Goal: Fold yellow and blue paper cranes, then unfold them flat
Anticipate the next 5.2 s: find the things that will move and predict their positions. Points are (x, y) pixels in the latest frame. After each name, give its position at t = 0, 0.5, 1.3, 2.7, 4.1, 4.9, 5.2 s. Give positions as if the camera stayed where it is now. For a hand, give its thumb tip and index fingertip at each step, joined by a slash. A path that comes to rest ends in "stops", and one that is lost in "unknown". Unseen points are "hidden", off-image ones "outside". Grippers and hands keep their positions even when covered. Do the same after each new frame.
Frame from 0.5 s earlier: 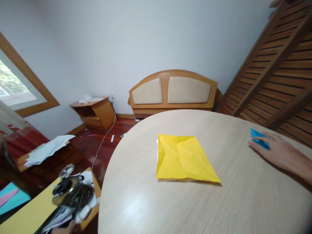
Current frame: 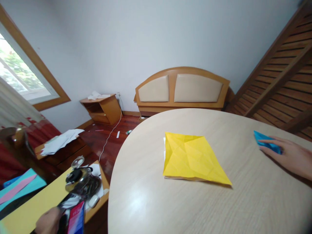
blue origami paper: (267, 143) (241, 147) (233, 166) (231, 165) (230, 162) (229, 160) (233, 161)
right hand: (263, 143)/(260, 143) (245, 151)/(238, 147) (227, 164)/(223, 159) (231, 164)/(224, 164) (229, 175)/(225, 169) (222, 170)/(222, 171) (231, 164)/(228, 165)

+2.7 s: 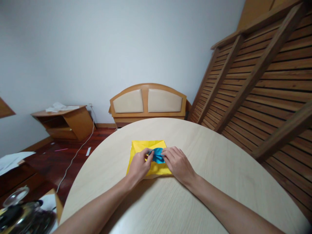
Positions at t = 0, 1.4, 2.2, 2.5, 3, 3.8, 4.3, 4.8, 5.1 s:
blue origami paper: (158, 155) (156, 153) (158, 152) (159, 153) (155, 151) (163, 154) (166, 162) (169, 164) (170, 163)
left hand: (154, 152)/(156, 156) (153, 151)/(153, 156) (154, 152)/(153, 159) (155, 152)/(156, 157) (148, 143)/(149, 150) (154, 153)/(157, 153) (165, 164)/(164, 150) (160, 153)/(160, 147) (163, 154)/(163, 156)
right hand: (163, 155)/(161, 157) (161, 163)/(158, 160) (160, 161)/(161, 162) (164, 155)/(163, 157) (161, 168)/(158, 165) (169, 154)/(170, 140) (168, 153)/(166, 148) (166, 155)/(166, 149) (167, 153)/(174, 139)

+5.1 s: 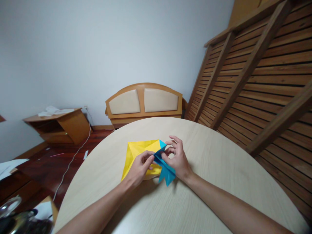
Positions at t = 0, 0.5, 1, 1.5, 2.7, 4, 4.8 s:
yellow origami paper: (143, 158) (143, 158) (143, 158) (143, 158) (143, 158) (143, 158) (118, 158)
blue origami paper: (165, 163) (162, 158) (162, 155) (159, 154) (153, 151) (149, 159) (146, 159)
left hand: (156, 155)/(158, 156) (155, 153)/(156, 151) (156, 157)/(156, 150) (155, 160)/(154, 148) (144, 148)/(148, 147) (144, 158)/(146, 147) (169, 176)/(171, 159)
right hand: (161, 153)/(168, 139) (156, 160)/(158, 150) (161, 153)/(161, 155) (160, 154)/(160, 156) (159, 171)/(153, 166) unknown

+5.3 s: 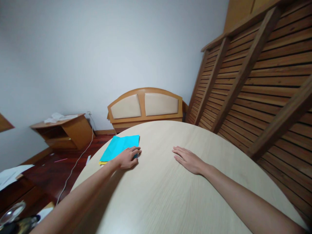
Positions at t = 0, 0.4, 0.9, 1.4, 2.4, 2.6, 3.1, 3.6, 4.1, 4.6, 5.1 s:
yellow origami paper: (105, 162) (118, 149) stops
blue origami paper: (121, 148) (117, 147) (117, 147) (117, 147) (117, 147) (116, 147) (117, 147) (123, 147) (160, 151) (167, 163) (166, 165)
left hand: (137, 160)/(143, 153) (152, 155)/(154, 150) (156, 159)/(158, 153) (156, 159)/(159, 153) (135, 146)/(131, 141) (132, 148)/(128, 144) (130, 148)/(128, 150) (136, 146)/(136, 149) (168, 171)/(167, 173) (165, 161)/(165, 153) (164, 162)/(161, 151)
right hand: (174, 157)/(171, 152) (171, 153)/(170, 149) (166, 161)/(165, 151) unknown

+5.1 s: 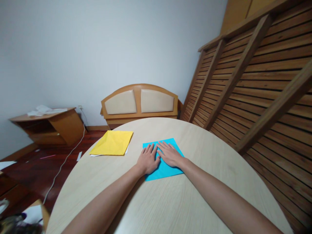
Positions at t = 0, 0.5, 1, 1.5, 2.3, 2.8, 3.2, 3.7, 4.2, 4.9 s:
blue origami paper: (162, 159) (162, 158) (164, 158) (161, 157) (165, 155) (164, 153) (163, 154) (164, 153) (164, 154) (165, 152)
left hand: (160, 156)/(157, 146) (158, 154)/(153, 144) (156, 153)/(154, 144) (152, 150)/(151, 143) (157, 155)/(157, 146) (162, 164)/(163, 151) (158, 159)/(157, 148) (158, 159)/(159, 148) (159, 166)/(160, 153) (160, 172)/(162, 157)
right hand: (158, 151)/(157, 144) (162, 152)/(164, 143) (166, 148)/(167, 141) (159, 157)/(159, 146) (168, 155)/(166, 146) (165, 163)/(161, 151) (170, 158)/(166, 150) (174, 157)/(169, 153) (175, 172)/(169, 153) (177, 169)/(171, 153)

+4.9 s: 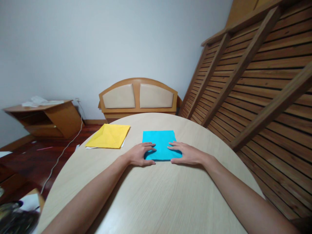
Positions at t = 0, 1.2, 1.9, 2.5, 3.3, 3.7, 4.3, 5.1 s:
left hand: (155, 165)/(157, 151) (147, 142)/(144, 148) (145, 140)/(143, 144) (152, 147)/(154, 135) (158, 156)/(159, 145) (158, 156)/(159, 145) (158, 156)/(158, 144) (160, 159)/(162, 150)
right hand: (171, 163)/(167, 148) (175, 151)/(173, 149) (174, 142)/(174, 143) (175, 143)/(173, 138) (161, 154)/(160, 144) (169, 146)/(171, 137) (168, 148)/(169, 139) (169, 147)/(166, 143)

